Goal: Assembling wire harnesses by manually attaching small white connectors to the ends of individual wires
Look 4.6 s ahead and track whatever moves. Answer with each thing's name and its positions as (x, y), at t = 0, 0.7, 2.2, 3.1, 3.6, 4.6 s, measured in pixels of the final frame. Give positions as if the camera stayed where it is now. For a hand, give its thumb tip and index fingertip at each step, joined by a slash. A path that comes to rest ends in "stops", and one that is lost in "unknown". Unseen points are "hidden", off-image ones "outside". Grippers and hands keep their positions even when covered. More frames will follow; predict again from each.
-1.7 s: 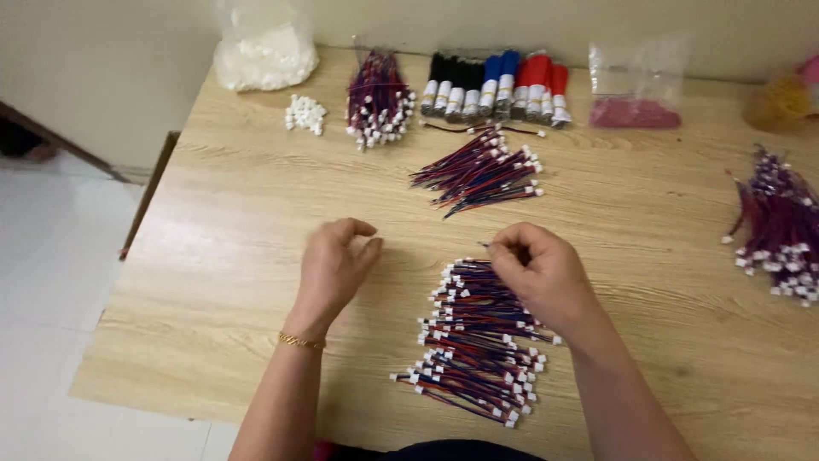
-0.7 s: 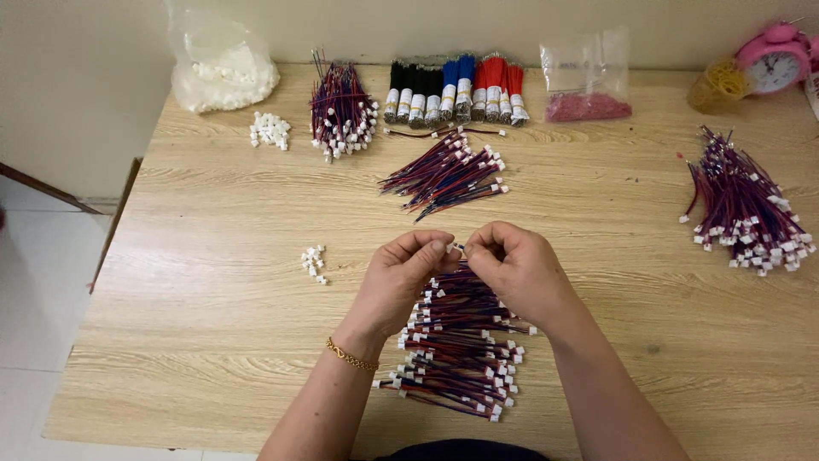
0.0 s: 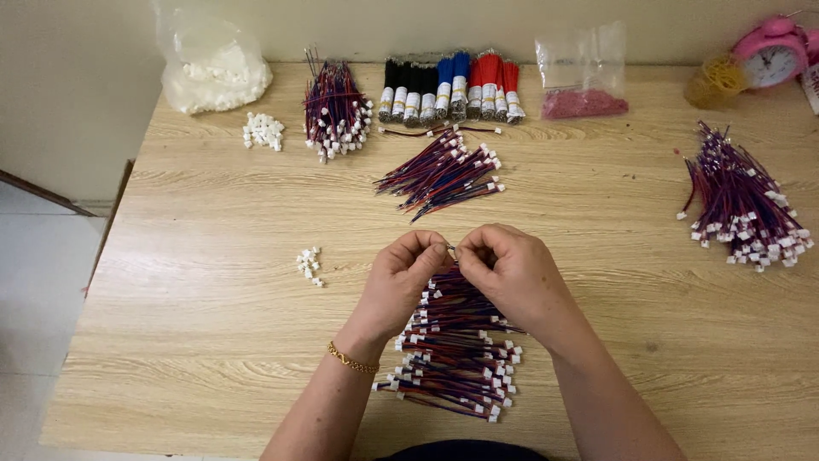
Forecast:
left hand: (445, 245)/(450, 248) (441, 240)/(446, 243) (435, 246)/(441, 241) (436, 241)/(442, 237) (428, 243)/(434, 237) (442, 255)/(447, 251)

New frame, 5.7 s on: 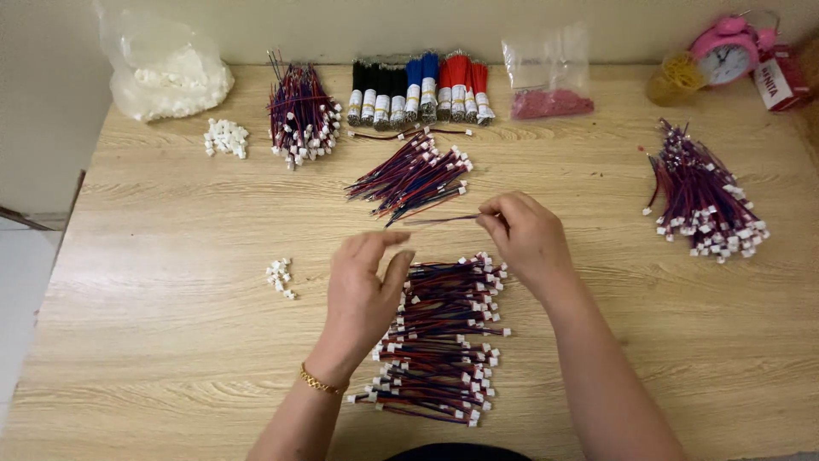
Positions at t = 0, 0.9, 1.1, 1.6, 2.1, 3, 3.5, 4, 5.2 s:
red and blue wire pair with white plug: (445, 219) (445, 243) (427, 256) (424, 252) (420, 248) (421, 255) (435, 259) (430, 261) (429, 255)
left hand: (409, 255)/(413, 240) (398, 256)/(403, 261) (416, 261)/(418, 261) (409, 249)/(416, 247) (404, 246)/(413, 249) (286, 263)/(284, 260) (397, 261)/(393, 250) (411, 263)/(412, 252) (409, 252)/(411, 243)
right hand: (485, 219)/(484, 211) (487, 236)/(490, 212) (441, 252)/(440, 241) (441, 254)/(439, 258) (435, 247)/(429, 237) (421, 258)/(420, 261) (439, 261)/(437, 264) (434, 265)/(437, 271) (426, 264)/(421, 262)

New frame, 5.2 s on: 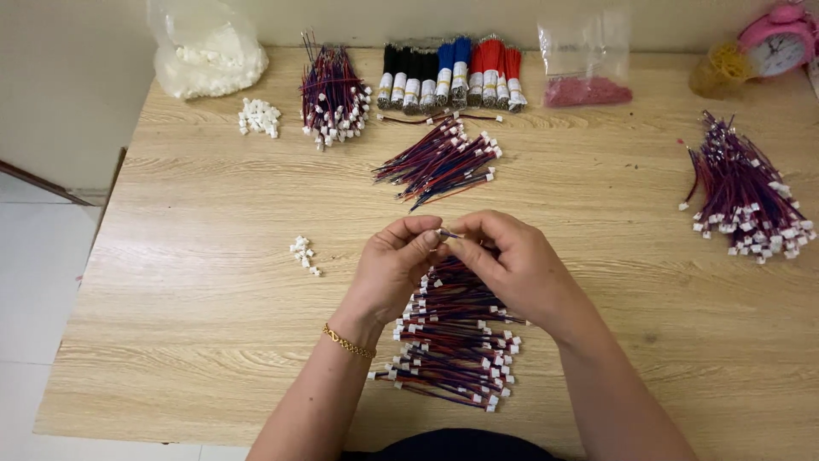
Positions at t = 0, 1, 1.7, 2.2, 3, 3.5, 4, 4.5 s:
red and blue wire pair with white plug: (457, 236) (458, 238) (463, 232) (456, 222) (452, 246) (476, 249) hidden hidden
red and blue wire pair with white plug: (456, 190) (456, 190) (456, 190) (456, 190) (456, 190) (456, 190) (464, 188) (467, 218)
left hand: (436, 233)/(438, 225) (439, 238)/(443, 229) (444, 231)/(448, 222) (438, 222)/(442, 214) (436, 244)/(438, 237) (435, 254)/(439, 249) (426, 244)/(424, 227) (465, 223)/(474, 213)
right hand: (454, 243)/(449, 241) (463, 241)/(472, 247) (469, 233)/(479, 241) (462, 227)/(468, 231) (450, 247)/(455, 252) (501, 187)/(507, 187) (490, 190)/(502, 191) (475, 224)/(476, 208)

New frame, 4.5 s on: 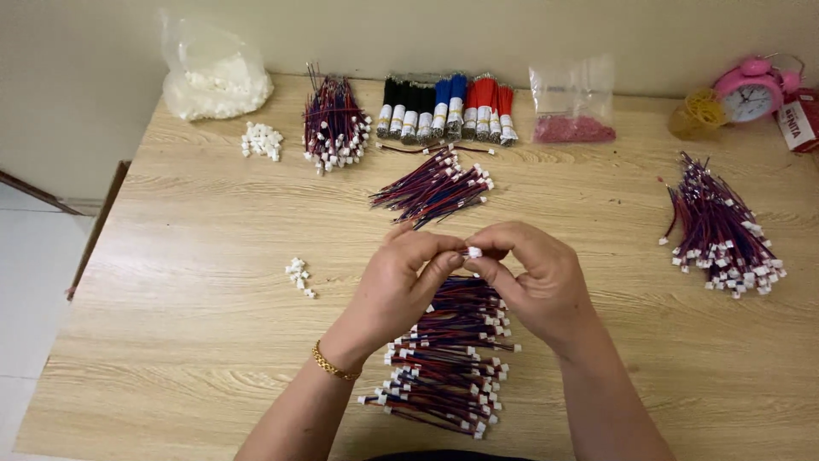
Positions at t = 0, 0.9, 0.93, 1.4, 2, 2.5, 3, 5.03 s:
red and blue wire pair with white plug: (461, 254) (443, 270) (443, 270) (442, 262) (435, 261) (441, 272) (443, 263) hidden
left hand: (459, 257)/(467, 247) (440, 273)/(443, 276) (440, 273)/(441, 277) (419, 266)/(421, 259) (416, 258)/(423, 264) (413, 279)/(412, 271) (318, 299)/(318, 294) (402, 268)/(410, 263)
right hand: (468, 259)/(469, 243) (450, 264)/(451, 255) (449, 265)/(450, 260) (453, 266)/(454, 268) (450, 258)/(444, 261) (447, 274)/(446, 269) (450, 264)/(448, 267) (423, 338)/(431, 348)

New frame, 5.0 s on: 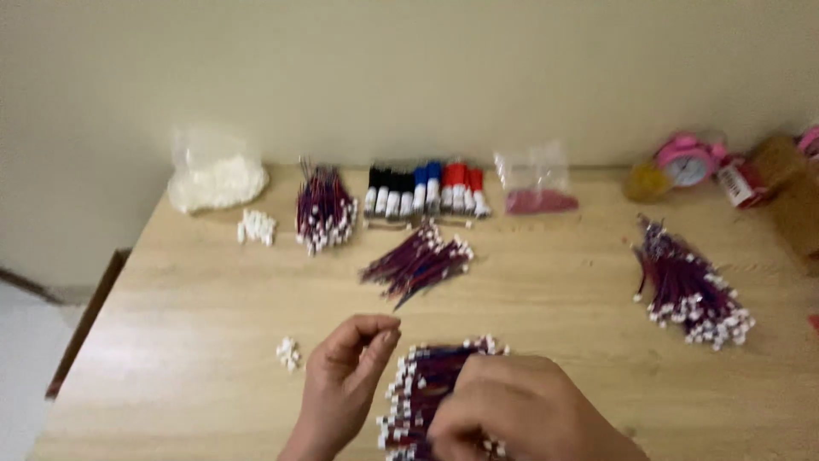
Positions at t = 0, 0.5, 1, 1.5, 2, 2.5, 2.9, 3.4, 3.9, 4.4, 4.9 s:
red and blue wire pair with white plug: hidden hidden hidden (426, 311) (428, 320) (426, 322) (419, 327) (422, 322) (426, 324) (427, 330) (450, 345)
small white connector: hidden hidden hidden (401, 295) (414, 317) (417, 321) (414, 324) (410, 315) (416, 322) (420, 327) hidden
left hand: (389, 336)/(397, 331) (398, 328)/(404, 319) (402, 330)/(407, 321) (392, 298)/(399, 289) (402, 319)/(411, 305) (404, 319)/(412, 308) (405, 321)/(413, 313) (402, 315)/(411, 305) (407, 322)/(415, 313) (414, 325)/(420, 318) (412, 357)/(417, 354)

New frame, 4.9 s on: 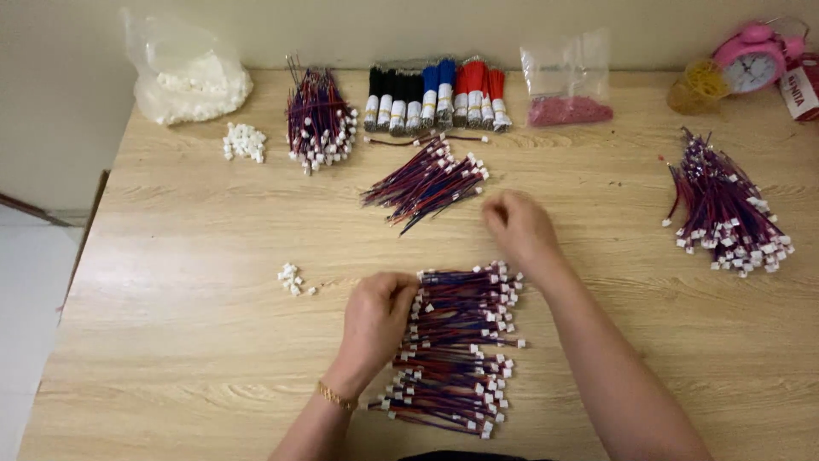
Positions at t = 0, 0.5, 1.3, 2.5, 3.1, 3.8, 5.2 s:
red and blue wire pair with white plug: hidden (463, 202) (474, 254) (440, 267) (429, 265) (437, 270) (435, 269)
left hand: (415, 286)/(420, 282) (407, 270)/(411, 264) (446, 270)/(456, 266) (428, 266)/(430, 264) (414, 263)/(422, 264) (376, 280)/(370, 259) (412, 267)/(422, 261)
right hand: (479, 221)/(485, 218) (484, 204)/(490, 194) (500, 243)/(505, 223) (454, 275)/(453, 281) (440, 260)/(437, 262) (437, 273)/(434, 273) (437, 273)/(442, 276)

